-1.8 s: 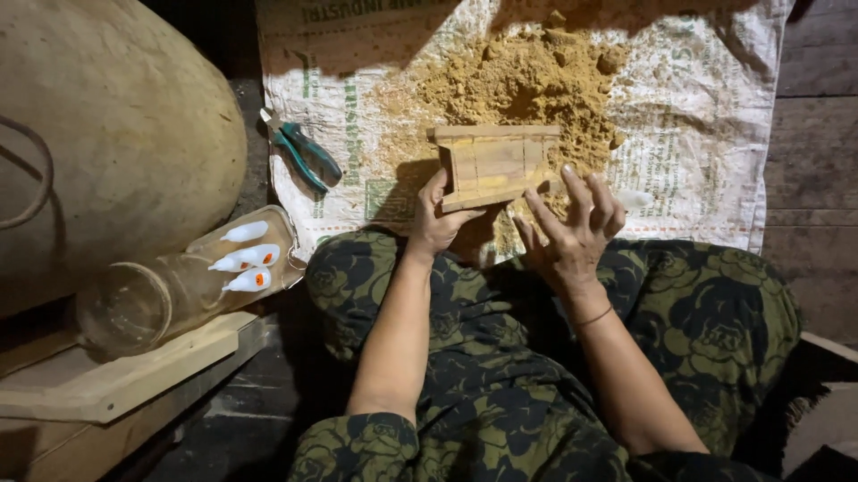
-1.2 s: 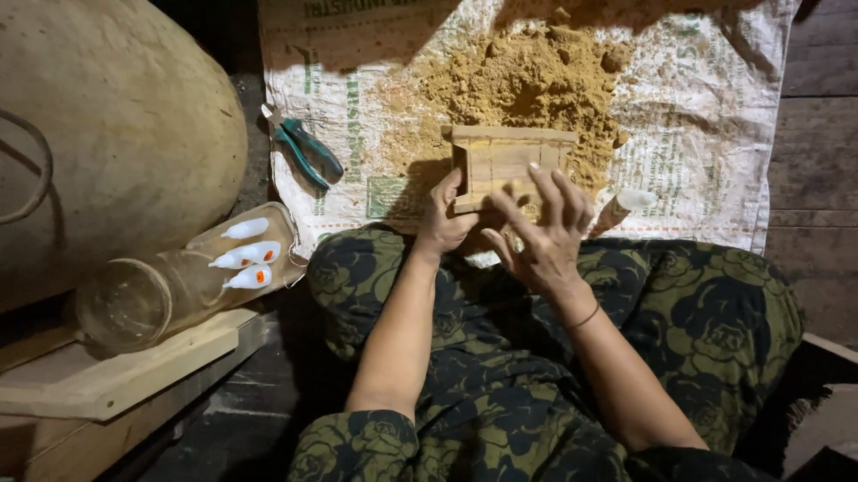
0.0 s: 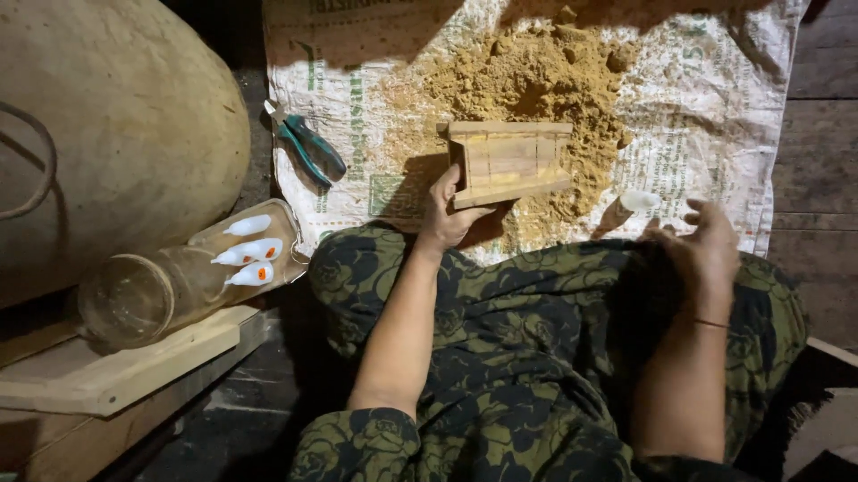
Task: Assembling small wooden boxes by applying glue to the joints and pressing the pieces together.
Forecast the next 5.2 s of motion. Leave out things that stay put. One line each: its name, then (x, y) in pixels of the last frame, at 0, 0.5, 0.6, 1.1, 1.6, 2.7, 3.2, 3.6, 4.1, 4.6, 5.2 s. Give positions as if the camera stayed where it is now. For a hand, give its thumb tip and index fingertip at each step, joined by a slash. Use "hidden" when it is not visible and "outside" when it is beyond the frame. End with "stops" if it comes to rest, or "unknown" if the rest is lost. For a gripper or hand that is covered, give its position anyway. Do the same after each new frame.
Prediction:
white glue bottle: (637, 201) (639, 191) (627, 189) (503, 221) (490, 225) (480, 227) (483, 226) (493, 225) (507, 223) (519, 221) (531, 218)
left hand: (496, 203)/(486, 169) (498, 206)/(480, 164) (498, 206)/(480, 164) (484, 206)/(476, 167) (486, 208)/(475, 158) (474, 213)/(465, 170) (474, 211)/(469, 167) (468, 210)/(471, 167) (491, 203)/(482, 162) (499, 201)/(483, 163) (501, 204)/(484, 165)
right hand: (650, 227)/(690, 205) (625, 191)/(639, 184) (612, 190)/(621, 182) (502, 228)/(509, 216) (496, 229)/(498, 221) (491, 233)/(484, 226) (493, 234)/(486, 227) (499, 231)/(497, 225) (509, 230)/(509, 224) (516, 228)/(522, 219) (537, 225)/(534, 215)

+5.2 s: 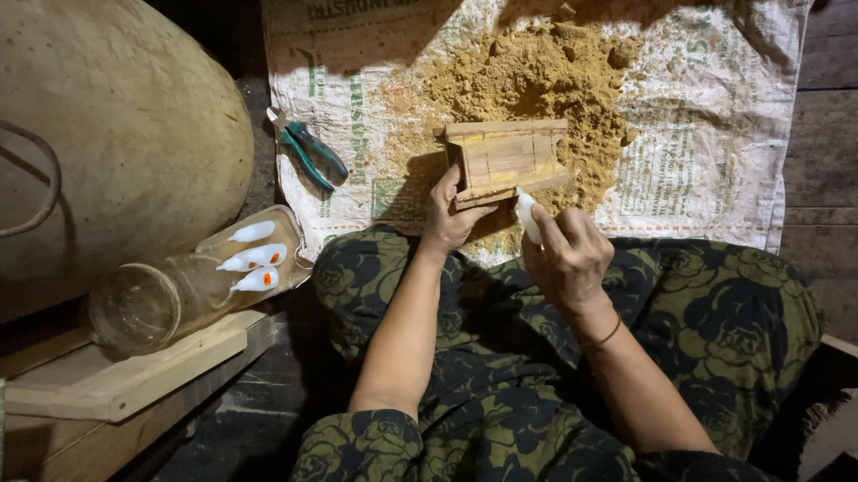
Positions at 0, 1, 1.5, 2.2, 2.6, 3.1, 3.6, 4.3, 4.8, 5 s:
small wooden box: (505, 161) (506, 160) (505, 161) (503, 155) (487, 151) (485, 174) (520, 190) (511, 186) (462, 178) (469, 157)
white glue bottle: (530, 218) (555, 211) (565, 207) (636, 177) (672, 181) stops
left hand: (502, 204)/(484, 165) (501, 202)/(483, 164) (499, 202)/(482, 164) (497, 200)/(477, 157) (459, 204)/(440, 168) (450, 187)/(447, 173) (459, 196)/(479, 183) (475, 212)/(472, 192) (453, 209)/(446, 194) (482, 205)/(479, 179)
right hand: (538, 224)/(534, 215) (560, 215)/(556, 204) (571, 207)/(567, 202) (622, 182)/(644, 181) (661, 190)/(689, 187) (548, 204)/(557, 172) (580, 176)/(574, 173) (598, 170)/(582, 159) (572, 199)/(584, 187) (581, 192)/(591, 179)

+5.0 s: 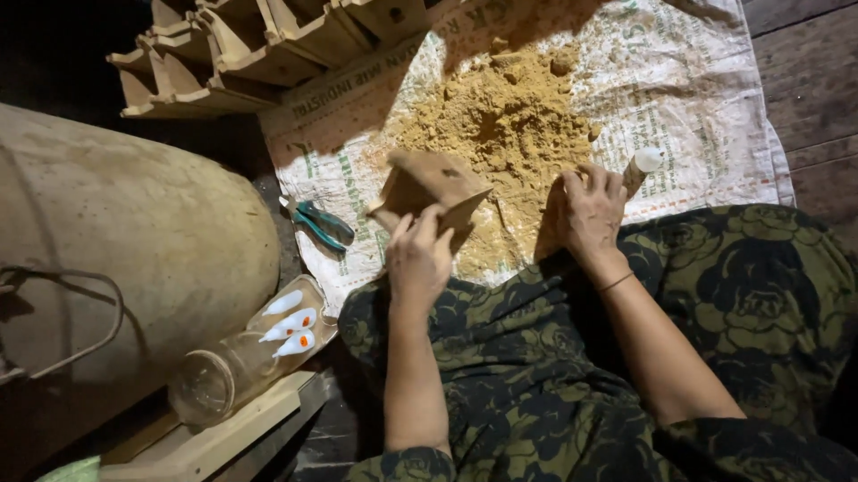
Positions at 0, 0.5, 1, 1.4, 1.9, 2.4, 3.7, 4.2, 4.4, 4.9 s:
small wooden box: (429, 197) (455, 203) (466, 205) (474, 207) (493, 230) stops
left hand: (452, 234)/(442, 213) (478, 235)/(452, 207) (471, 245)/(410, 182) (485, 246)/(419, 186) (498, 270)/(423, 182) (485, 273)/(455, 188) (495, 274)/(450, 195) (487, 269)/(449, 196) (493, 275)/(450, 196) (488, 262)/(444, 199)
right hand: (561, 194)/(565, 181) (541, 173)/(541, 166) (544, 163)/(551, 162) (526, 222)/(527, 218) (538, 200)/(537, 195) (543, 202)/(536, 198) (543, 217)/(519, 196) (540, 211)/(519, 199) (542, 206)/(519, 203) (561, 195)/(558, 182)

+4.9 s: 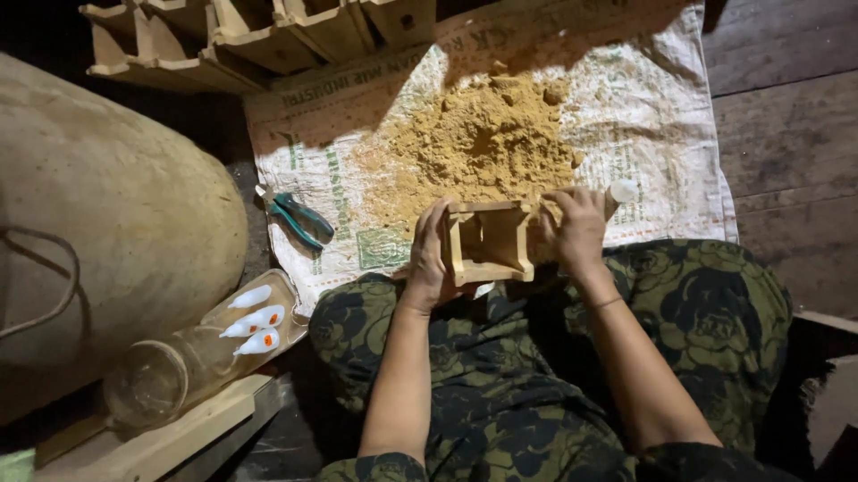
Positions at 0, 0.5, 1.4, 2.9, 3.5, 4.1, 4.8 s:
small wooden box: (488, 242) (487, 226) (480, 216) (481, 208) (479, 208) (475, 207) (483, 209)
left hand: (478, 269)/(440, 203) (472, 229)/(439, 182) (480, 243)/(446, 179) (467, 237)/(432, 178) (449, 211)/(433, 176) (445, 209)/(426, 175) (467, 231)/(425, 179)
right hand: (547, 213)/(546, 200) (539, 203)/(541, 198) (459, 183)/(466, 178) (534, 219)/(540, 217) (519, 234)/(525, 227) (523, 228)/(521, 215) (542, 200)/(538, 198)

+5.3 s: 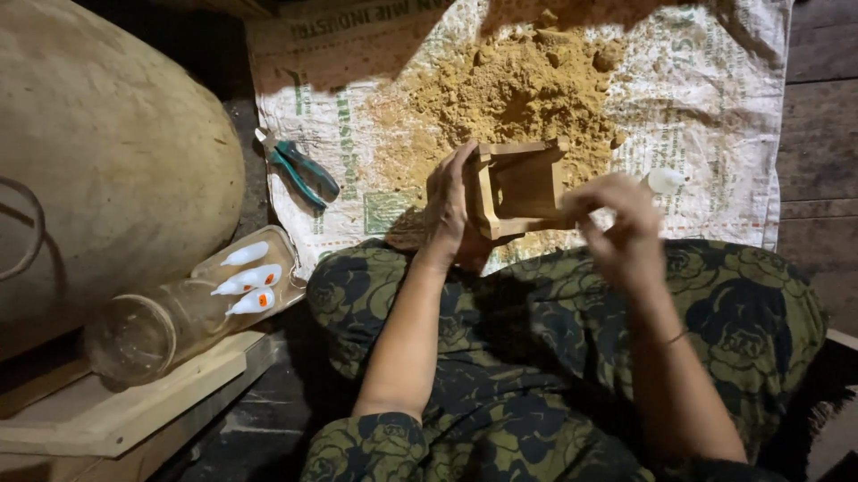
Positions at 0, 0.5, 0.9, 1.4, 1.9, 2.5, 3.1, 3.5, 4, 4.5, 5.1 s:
white glue bottle: (662, 182) (662, 182) (662, 182) (662, 182) (662, 182) (662, 182) (636, 210) (597, 209) (632, 249) (611, 251) (604, 258)
left hand: (486, 190)/(473, 146) (508, 225)/(467, 151) (481, 191)/(470, 146) (484, 195)/(471, 146) (498, 219)/(464, 154) (489, 196)/(464, 147) (482, 203)/(454, 151) (480, 206)/(450, 151) (489, 207)/(455, 150) (478, 199)/(455, 149) (488, 201)/(458, 149)
right hand: (567, 213)/(566, 209) (506, 223)/(495, 231) (515, 229)/(508, 227) (525, 222)/(507, 234) (535, 232)/(500, 222) (646, 230)/(694, 197) (602, 219)/(610, 203) (559, 224)/(569, 209) (606, 256)/(630, 225) (597, 250)/(615, 235) (599, 250)/(601, 240)

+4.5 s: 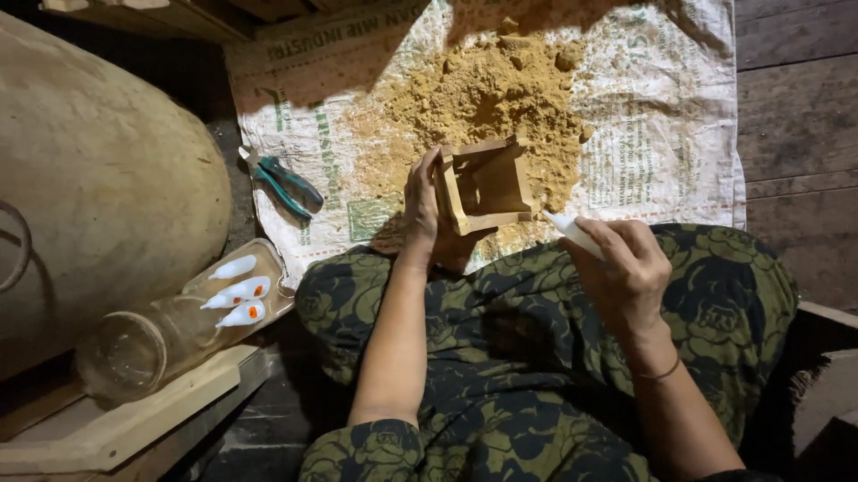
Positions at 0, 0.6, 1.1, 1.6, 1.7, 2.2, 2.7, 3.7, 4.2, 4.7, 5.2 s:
white glue bottle: (578, 234) (569, 240) (565, 240) (568, 242) (568, 242) (590, 176) (562, 159) (572, 160) (563, 157) (531, 168) (481, 172)
left hand: (456, 198)/(430, 152) (465, 199)/(432, 151) (460, 191)/(438, 151) (461, 192)/(437, 151) (468, 198)/(436, 153) (472, 214)/(435, 155) (473, 204)/(438, 154) (462, 195)/(441, 151) (464, 200)/(442, 149) (473, 204)/(445, 151) (497, 222)/(455, 148)
right hand: (567, 235)/(580, 218) (565, 233)/(565, 223) (565, 233)/(562, 226) (564, 237)/(565, 229) (566, 235)/(565, 229) (578, 174)/(589, 160) (550, 161)/(562, 145) (557, 159)/(574, 148) (547, 155)/(564, 145) (525, 165)/(536, 152) (472, 177)/(481, 161)

